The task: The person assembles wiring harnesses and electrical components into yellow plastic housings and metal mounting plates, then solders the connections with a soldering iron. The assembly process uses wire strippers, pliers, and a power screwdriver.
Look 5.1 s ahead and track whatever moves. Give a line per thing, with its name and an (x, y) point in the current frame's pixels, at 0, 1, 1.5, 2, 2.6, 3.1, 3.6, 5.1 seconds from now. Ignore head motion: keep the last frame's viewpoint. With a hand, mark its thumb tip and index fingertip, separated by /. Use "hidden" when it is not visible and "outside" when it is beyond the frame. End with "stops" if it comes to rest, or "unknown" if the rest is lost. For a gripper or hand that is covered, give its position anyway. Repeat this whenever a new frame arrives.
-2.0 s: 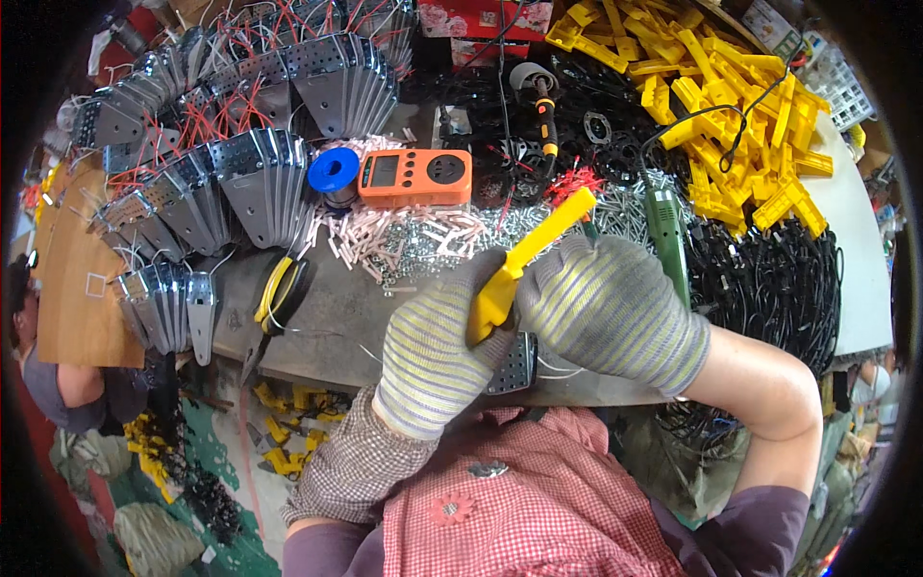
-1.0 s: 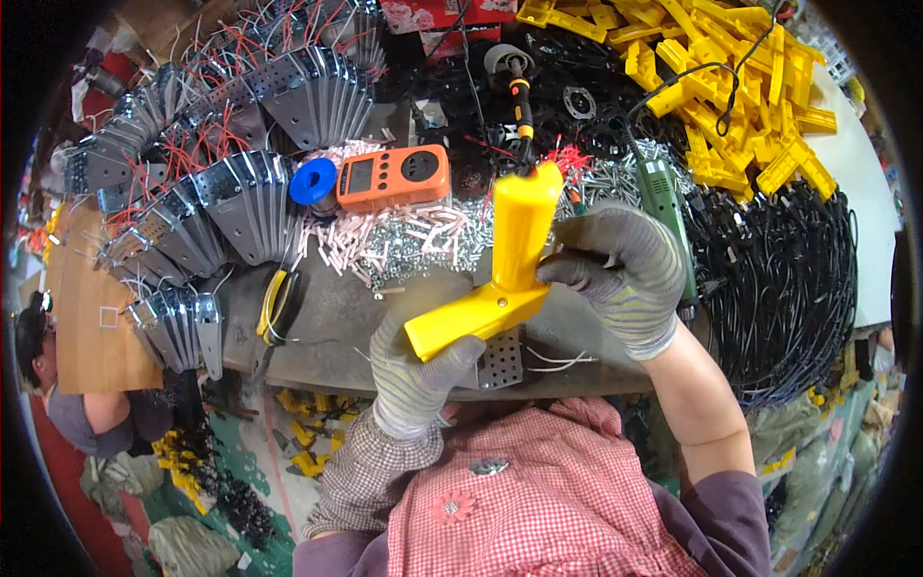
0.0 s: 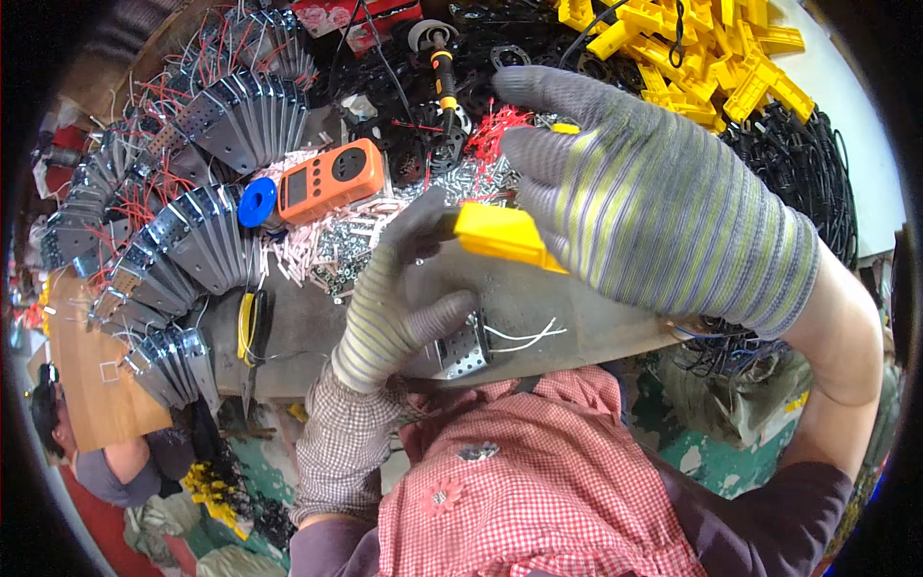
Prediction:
yellow plastic handle housing: (531, 239) (522, 314) (513, 310) (514, 310) (506, 309) (497, 308) (512, 307) (503, 312)
perforated metal plate with white wires: (456, 351) (457, 345) (454, 347) (461, 348) (464, 347) (461, 335) (464, 340) (428, 348)
green power screwdriver: (609, 168) (609, 168) (609, 168) (609, 168) (609, 168) (609, 168) (706, 165) (648, 257)
left hand: (480, 313)/(438, 205) (493, 369)/(478, 260) (489, 369)/(472, 258) (492, 370)/(473, 262) (493, 376)/(478, 267) (495, 367)/(484, 240) (498, 366)/(490, 241) (388, 253)/(383, 254)
right hand: (557, 226)/(565, 198) (572, 341)/(551, 298) (562, 340)/(534, 294) (551, 351)/(539, 297) (531, 348)/(525, 300) (537, 328)/(538, 271) (710, 182)/(689, 142) (722, 220)/(683, 200)

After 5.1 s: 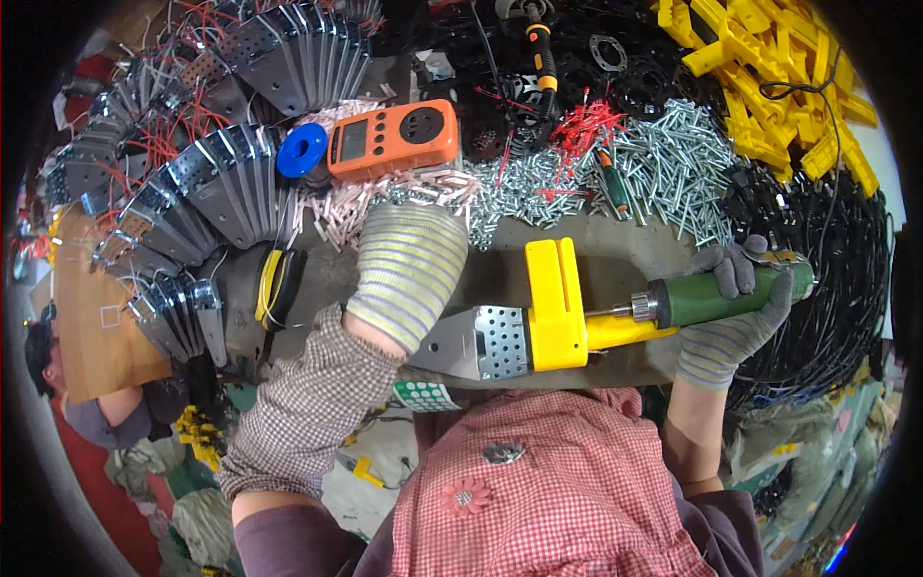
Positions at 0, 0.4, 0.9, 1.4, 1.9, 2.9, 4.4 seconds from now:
perforated metal plate with white wires: (476, 343) (507, 341) (513, 344) (510, 355) (512, 355) (462, 338) (480, 324)
green power screwdriver: (718, 294) (716, 296) (713, 301) (713, 299) (711, 294) (720, 346) (714, 342)
left hand: (449, 233)/(441, 232) (501, 331)/(494, 327) (511, 338)/(506, 323) (511, 340)/(510, 316) (509, 334)/(517, 317) (386, 276)/(384, 274) (506, 371)/(497, 357)
right hand: (792, 276)/(763, 247) (790, 276)/(761, 249) (793, 289)/(765, 263) (791, 288)/(764, 262) (788, 289)/(764, 257) (792, 349)/(773, 311) (785, 338)/(763, 310)

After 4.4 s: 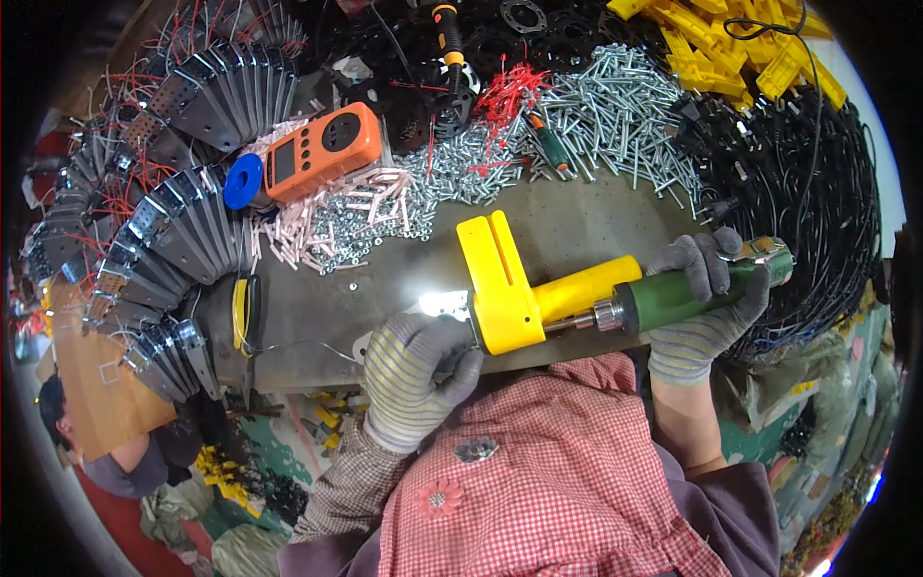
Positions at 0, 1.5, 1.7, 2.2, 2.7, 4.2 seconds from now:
yellow plastic handle housing: (522, 299) (522, 299) (522, 299) (530, 325) (491, 347) (461, 352)
perforated metal plate with white wires: (438, 314) (433, 315) (435, 329) (452, 349) (410, 344) (325, 335)
green power screwdriver: (692, 291) (617, 44) stops
black power cord: hidden hidden hidden (858, 129) (671, 148) (654, 186)
left hand: (471, 358)/(456, 345) (460, 363)/(460, 350) (417, 359)/(412, 323) (444, 374)/(443, 309) (411, 381)/(398, 348) (385, 311)/(375, 301)
right hand: (771, 274)/(739, 246) (641, 27)/(660, 12) (786, 217)/(798, 173) unknown

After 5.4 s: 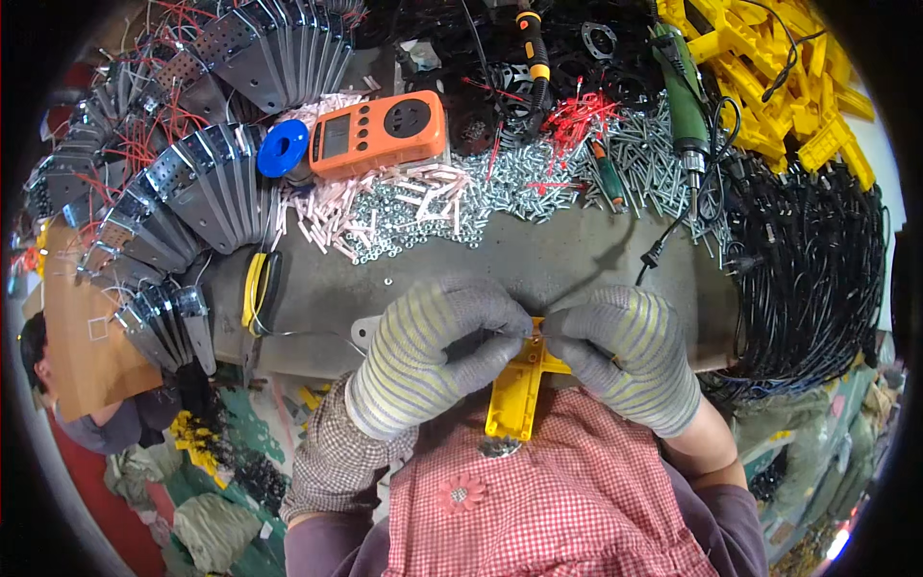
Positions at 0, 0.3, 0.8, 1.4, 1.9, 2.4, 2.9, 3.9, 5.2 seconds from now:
pale pink insulating sleeve: hidden (540, 328) (566, 337) (588, 307) (593, 330) (621, 324) (580, 331) (565, 329) hidden
pale pink insulating sleeve: hidden hidden hidden hidden hidden (529, 317) (539, 325) (560, 330) hidden
left hand: (508, 346)/(508, 327) (525, 365)/(528, 344) (532, 345)/(549, 325) (429, 237)/(430, 224) (526, 337)/(540, 313) (534, 331)/(532, 302) (545, 343)/(536, 323) (511, 375)/(497, 354) (539, 263)/(535, 249)
right hand: (558, 346)/(557, 329) (568, 349)/(553, 307) (602, 343)/(584, 301) (576, 322)/(584, 299) (567, 338)/(572, 315) (584, 338)/(582, 320) (589, 335)/(590, 306) (567, 344)/(564, 320) (562, 295)/(566, 273)

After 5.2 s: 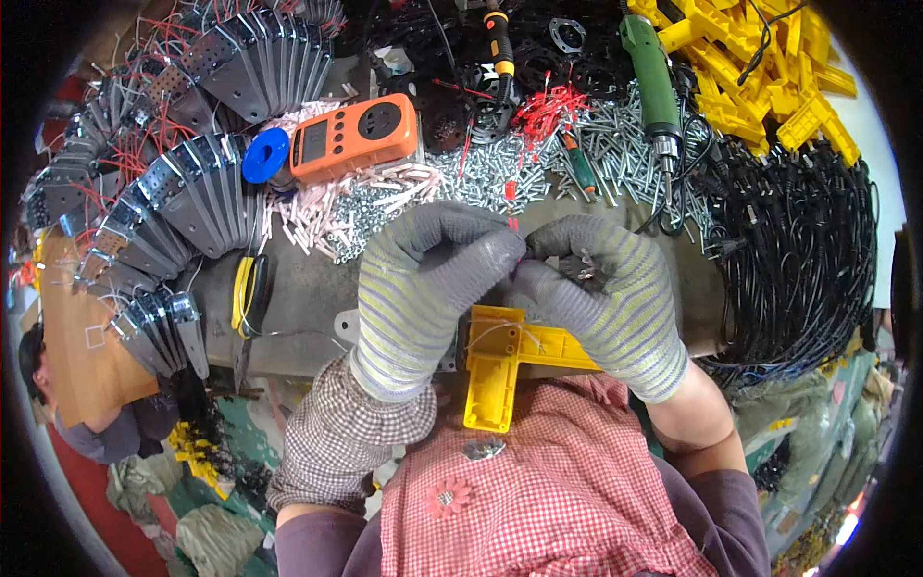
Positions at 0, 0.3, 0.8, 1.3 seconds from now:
black power cord: (652, 219) (638, 227) (621, 233) (629, 239)
red indicator light with leads: (513, 225) (495, 270) (456, 291) (533, 339)
left hand: (506, 247)/(503, 235) (498, 299)/(477, 264) (443, 309)/(424, 296) (498, 347)/(497, 332)
right hand: (531, 278)/(536, 258) (548, 293)/(547, 282) (516, 343)/(514, 324) (550, 346)/(562, 329)

